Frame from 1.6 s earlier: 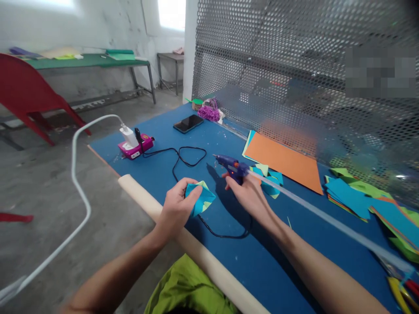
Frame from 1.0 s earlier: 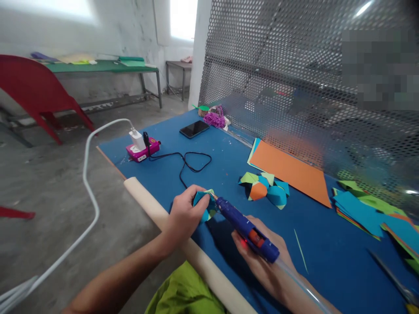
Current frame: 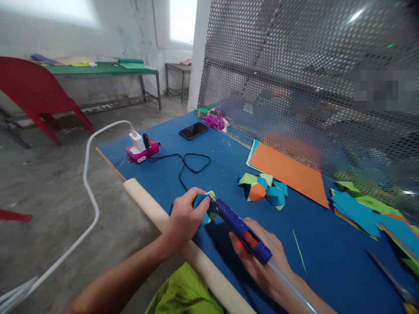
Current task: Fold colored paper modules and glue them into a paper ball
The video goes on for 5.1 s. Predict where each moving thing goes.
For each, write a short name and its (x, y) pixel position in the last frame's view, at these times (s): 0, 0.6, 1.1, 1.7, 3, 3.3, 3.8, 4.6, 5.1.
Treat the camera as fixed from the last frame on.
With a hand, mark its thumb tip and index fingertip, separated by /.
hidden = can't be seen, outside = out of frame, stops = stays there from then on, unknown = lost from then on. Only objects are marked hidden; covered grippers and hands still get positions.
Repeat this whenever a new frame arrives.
blue hot glue gun: (243, 232) (245, 235) (248, 235) (248, 237) (252, 237) (258, 222) (258, 226) (229, 172) (230, 176)
blue folded paper module: (206, 208) (206, 209) (207, 208) (205, 208) (207, 209) (205, 207) (202, 207) (206, 211) (215, 220)
left hand: (207, 197)/(210, 201) (208, 197)/(209, 202) (208, 198)/(209, 202) (207, 198)/(208, 202) (205, 199)/(206, 203) (203, 196)/(204, 200) (202, 196)/(202, 200) (205, 200)/(205, 202) (215, 207)/(218, 211)
right hand: (234, 234)/(232, 238) (235, 236)/(235, 239) (237, 236)/(238, 241) (238, 239)/(238, 243) (239, 236)/(238, 243) (242, 227)/(236, 237) (241, 229)/(237, 234) (226, 179)/(224, 172) (227, 213)/(224, 207)

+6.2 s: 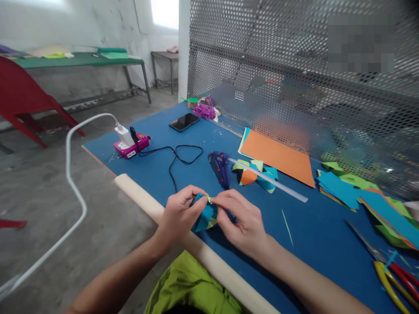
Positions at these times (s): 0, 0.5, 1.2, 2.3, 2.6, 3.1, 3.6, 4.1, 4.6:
blue folded paper module: (205, 214) (204, 215) (211, 214) (211, 209) (208, 198) (214, 198) (211, 194) (209, 190) (206, 180)
left hand: (205, 198)/(207, 201) (207, 202)/(207, 200) (208, 199)/(213, 201) (204, 194)/(208, 201) (197, 187)/(199, 195) (207, 194)/(210, 193) (214, 192)/(212, 181) (209, 183)/(213, 178) (193, 166)/(204, 167)
right hand: (220, 206)/(209, 204) (218, 205)/(209, 204) (217, 202)/(211, 202) (216, 198)/(210, 196) (216, 196)/(215, 203) (222, 193)/(216, 199) (221, 189)/(214, 189) (232, 175)/(232, 173) (217, 166)/(220, 163)

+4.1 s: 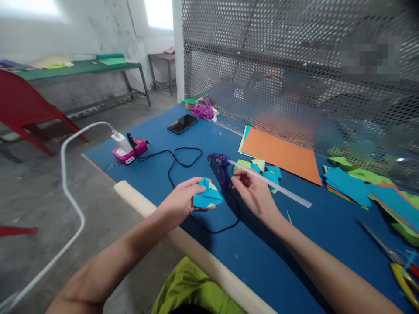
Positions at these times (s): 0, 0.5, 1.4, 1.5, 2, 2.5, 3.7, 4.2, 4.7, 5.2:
blue folded paper module: (208, 194) (205, 184) (210, 194) (213, 201) (216, 212) (218, 214) (254, 213) (284, 236) (278, 230) (276, 230)
blue folded paper module: (270, 180) (270, 180) (270, 180) (270, 180) (270, 180) (270, 180) (270, 180) (274, 179) (300, 177) (326, 175)
left hand: (208, 187)/(211, 182) (191, 171)/(202, 171) (204, 183)/(207, 181) (210, 188)/(212, 187) (219, 200)/(224, 202) (218, 202)/(222, 199) (261, 208)/(259, 200) (288, 232)/(290, 226) (283, 224)/(281, 221) (280, 225)/(282, 221)
right hand: (232, 177)/(231, 176) (216, 168)/(219, 165) (228, 187)/(229, 181) (224, 193)/(222, 188) (222, 201)/(220, 206) (222, 201)/(221, 206) (289, 185)/(289, 177) (263, 188)/(268, 169) (280, 183)/(276, 169) (267, 171)/(251, 164)

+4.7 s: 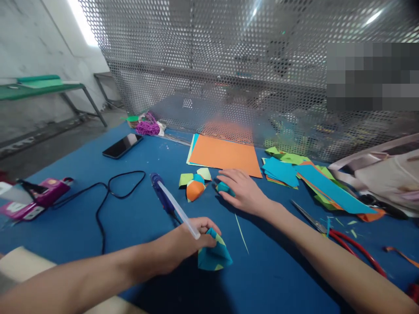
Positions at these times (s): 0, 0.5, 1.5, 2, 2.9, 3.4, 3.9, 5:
blue folded paper module: (215, 252) (212, 254) (210, 253) (211, 255) (210, 253) (211, 254) (210, 255) (209, 259)
orange folded paper module: (194, 190) (194, 190) (198, 178) (206, 176) (206, 176) (206, 176) (198, 174) (195, 177)
blue folded paper module: (198, 179) (203, 181) (210, 180) (215, 180) stops
pale green folded paper module: (204, 174) hidden hidden (212, 171) (230, 162) (227, 168) (217, 169) (217, 169)
right hand: (221, 192)/(216, 179) (212, 181)/(196, 178) (200, 189)/(196, 165) (215, 178)/(203, 169) (231, 168)/(218, 159) (230, 178)/(213, 163) (196, 186)/(191, 162) (213, 167)/(213, 155)

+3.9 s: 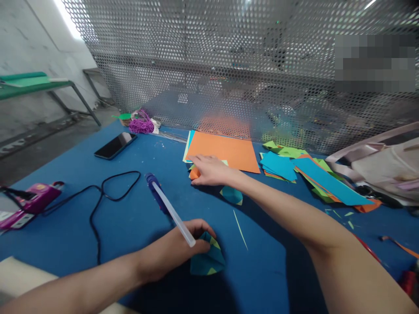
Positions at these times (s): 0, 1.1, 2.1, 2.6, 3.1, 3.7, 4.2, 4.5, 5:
blue hot glue gun: (156, 190) (156, 190) (156, 190) (156, 190) (156, 190) (156, 190) (156, 190) (156, 190) (152, 183)
blue folded paper module: (208, 256) (208, 261) (210, 256) (211, 235) (217, 237) (228, 206) stops
blue folded paper module: (232, 194) (232, 194) (232, 188) (234, 181) stops
blue folded paper module: (233, 179) (233, 179) (231, 177) (231, 169) stops
left hand: (214, 248)/(217, 241) (214, 253)/(217, 245) (215, 247)/(216, 239) (212, 232)/(211, 221) (218, 236)/(216, 227) (210, 234)/(218, 227) (191, 239)/(194, 241) (164, 206)/(150, 212) (161, 191)/(149, 202)
right hand: (193, 184)/(187, 161) (210, 165)/(210, 152) (233, 200)/(227, 170) (226, 210)/(217, 200) (220, 229)/(220, 229) (233, 198)/(231, 199) (239, 190)/(234, 199) stops

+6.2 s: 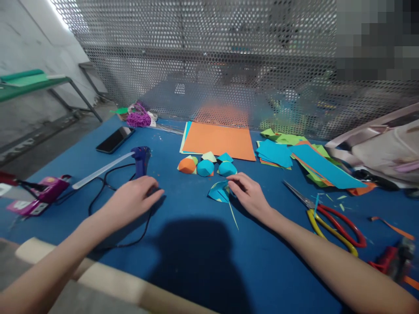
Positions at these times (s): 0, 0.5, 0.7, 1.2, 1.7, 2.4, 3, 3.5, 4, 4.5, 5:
orange folded paper module: (187, 166) (190, 164) (190, 166) (180, 168) (176, 162) (180, 173) (182, 173) (180, 167) (179, 167) (176, 166) (178, 169)
green folded paper module: (193, 160) (193, 160) (193, 160) (189, 164) (190, 147) (185, 167) (190, 159) (195, 154) (193, 154) (190, 155) (188, 160)
left hand: (163, 191)/(157, 193) (197, 171)/(194, 153) (194, 171)/(196, 158) (187, 176)/(182, 156) (184, 169)/(179, 151) (196, 179)/(192, 167) (184, 166)/(184, 158) (178, 163)/(177, 154) (179, 164)/(176, 153) (179, 164)/(173, 152) (181, 164)/(176, 155)
right hand: (229, 182)/(225, 182) (219, 169)/(215, 167) (204, 160)/(200, 157) (194, 172)/(189, 164) (191, 156)/(186, 143) (190, 163)/(185, 159) (199, 155)/(199, 151) (204, 151)/(202, 147) (202, 153)/(203, 147) (201, 154)/(203, 149) (198, 157)/(198, 154)

